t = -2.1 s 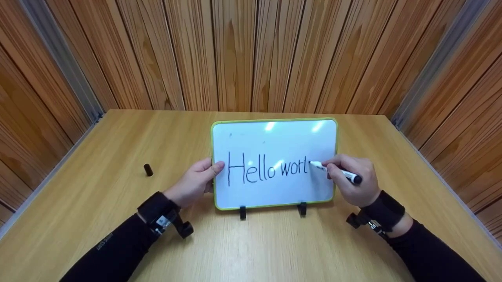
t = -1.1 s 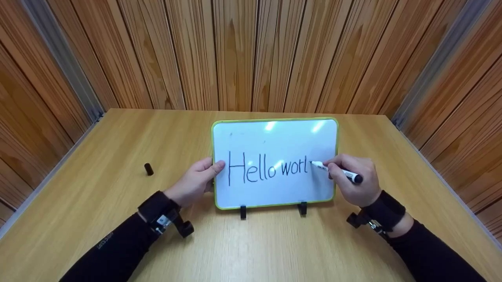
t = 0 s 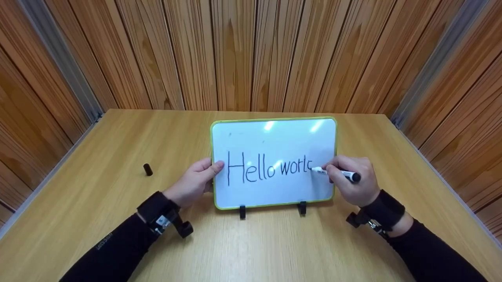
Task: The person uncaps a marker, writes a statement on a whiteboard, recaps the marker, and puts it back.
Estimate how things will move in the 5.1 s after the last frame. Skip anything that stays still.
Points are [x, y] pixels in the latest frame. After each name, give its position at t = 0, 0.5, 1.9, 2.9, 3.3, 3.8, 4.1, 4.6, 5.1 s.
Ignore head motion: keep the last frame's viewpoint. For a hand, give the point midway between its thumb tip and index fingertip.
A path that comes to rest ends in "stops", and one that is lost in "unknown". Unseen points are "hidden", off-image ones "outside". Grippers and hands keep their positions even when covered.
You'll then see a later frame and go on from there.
white dry-erase marker: [336, 173] [339, 169] [337, 172] [339, 173] [343, 167] [346, 162] [344, 160] [344, 163] [343, 166]
right hand: [332, 170] [334, 166] [333, 168] [335, 169] [340, 163] [342, 158] [340, 157] [340, 160] [340, 162]

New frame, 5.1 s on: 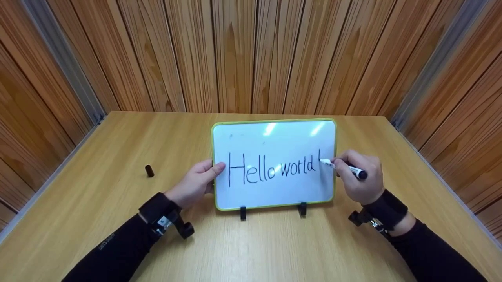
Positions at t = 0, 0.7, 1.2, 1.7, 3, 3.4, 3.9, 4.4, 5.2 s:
white dry-erase marker: [343, 167] [342, 169] [343, 172] [341, 173] [342, 172] [343, 171] [338, 167] [319, 165] [280, 168]
left hand: [233, 162] [233, 163] [232, 163] [233, 163] [232, 163] [232, 163] [224, 161] [181, 149] [155, 160]
right hand: [340, 164] [339, 166] [340, 169] [339, 170] [339, 169] [340, 168] [334, 165] [316, 162] [276, 166]

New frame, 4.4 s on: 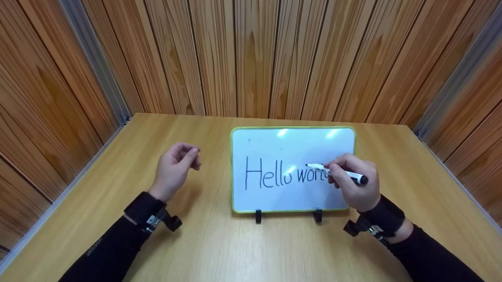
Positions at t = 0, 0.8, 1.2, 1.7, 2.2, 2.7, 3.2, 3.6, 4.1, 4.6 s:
white dry-erase marker: [336, 172] [297, 174] [280, 175] [264, 177] [251, 179] [247, 180] [245, 180] [246, 175] [256, 169] hidden
black marker cap: [171, 171] [171, 171] [171, 175] [177, 171] [198, 171] [207, 176] [210, 178] [211, 175] [220, 169] hidden
left hand: [201, 151] [176, 160] [176, 165] [181, 166] [201, 168] [210, 174] [214, 176] [219, 176] [229, 172] unknown
right hand: [334, 169] [292, 172] [277, 174] [261, 175] [248, 180] [244, 184] [244, 184] [248, 177] [257, 170] unknown

